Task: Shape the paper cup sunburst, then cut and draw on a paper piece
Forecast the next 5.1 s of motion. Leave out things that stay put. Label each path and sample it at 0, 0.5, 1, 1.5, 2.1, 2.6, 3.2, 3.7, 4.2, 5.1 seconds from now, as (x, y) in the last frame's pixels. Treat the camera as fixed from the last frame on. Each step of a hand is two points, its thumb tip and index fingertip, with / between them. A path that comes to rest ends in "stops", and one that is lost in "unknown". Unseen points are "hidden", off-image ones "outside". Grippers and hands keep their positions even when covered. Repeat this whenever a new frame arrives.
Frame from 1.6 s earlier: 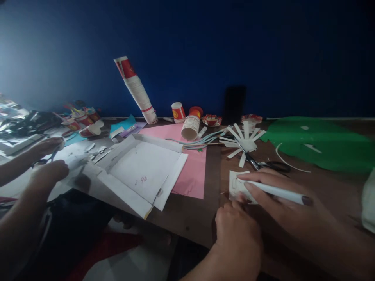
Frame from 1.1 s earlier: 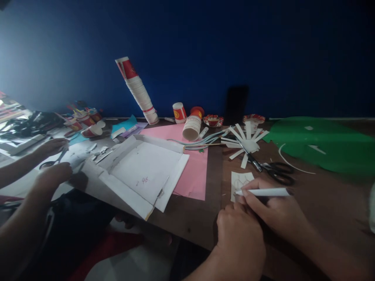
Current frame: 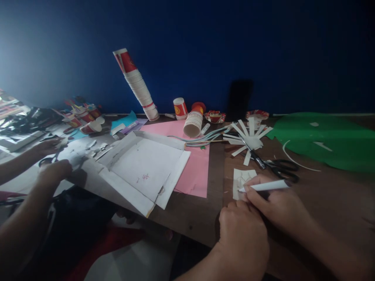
white marker pen: (265, 187) (265, 186) (266, 185) (266, 185) (266, 185) (267, 185) (266, 185) (265, 185) (265, 186) (275, 186)
right hand: (247, 186)/(247, 191) (247, 186)/(247, 190) (248, 186)/(248, 190) (248, 185)/(249, 188) (249, 184)/(249, 187) (248, 183)/(248, 189) (247, 183)/(247, 187) (246, 183)/(246, 187) (245, 184)/(245, 189) (252, 180)/(252, 185)

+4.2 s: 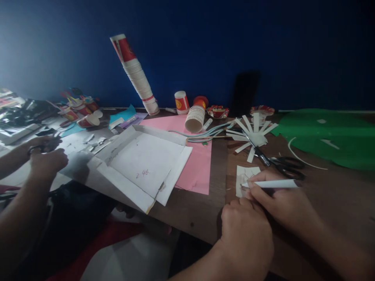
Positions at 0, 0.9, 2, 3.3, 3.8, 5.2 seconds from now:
white marker pen: (270, 184) (282, 184) (270, 183) (276, 186) (276, 185) (270, 184)
left hand: (257, 219)/(250, 206) (256, 218)/(247, 202) (256, 218)/(248, 204) (257, 219)/(248, 194) (252, 212)/(244, 187) (254, 214)/(246, 193)
right hand: (249, 182)/(249, 186) (258, 178)/(257, 183) (250, 181)/(249, 185) (258, 180)/(253, 176) (257, 180)/(251, 176) (249, 181)/(247, 184)

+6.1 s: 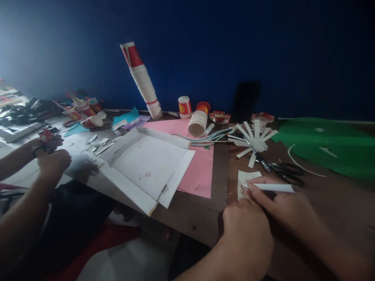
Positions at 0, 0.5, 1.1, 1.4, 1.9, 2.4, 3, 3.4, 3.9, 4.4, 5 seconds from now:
white marker pen: (270, 187) (270, 184) (271, 183) (271, 182) (273, 181) (273, 182) (290, 184) (274, 187) (270, 187) stops
left hand: (255, 219)/(249, 202) (256, 219)/(248, 202) (257, 220)/(249, 200) (255, 220)/(248, 200) (255, 219)/(247, 195) (256, 219)/(247, 199) (254, 216)/(245, 191) (256, 219)/(247, 198) (254, 218)/(247, 199) stops
right hand: (250, 184)/(248, 187) (252, 182)/(249, 183) (253, 180)/(250, 180) (253, 180)/(251, 181) (255, 179)/(252, 180) (256, 178)/(253, 179) (265, 176)/(260, 177) (254, 182)/(249, 184) (251, 185)/(247, 188) (250, 184)/(247, 186) (251, 182)/(247, 184)

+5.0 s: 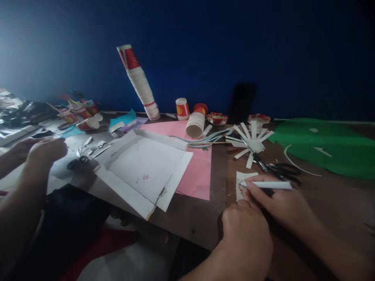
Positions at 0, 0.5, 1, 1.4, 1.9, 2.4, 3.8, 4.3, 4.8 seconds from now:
left hand: (255, 220)/(246, 203) (254, 219)/(246, 201) (254, 218)/(246, 198) (256, 220)/(246, 199) (254, 219)/(247, 203) (255, 220)/(246, 199) (256, 221)/(246, 196) stops
right hand: (249, 183)/(246, 185) (250, 181)/(247, 181) (251, 180)/(249, 181) (252, 179)/(250, 180) (252, 178)/(250, 180) stops

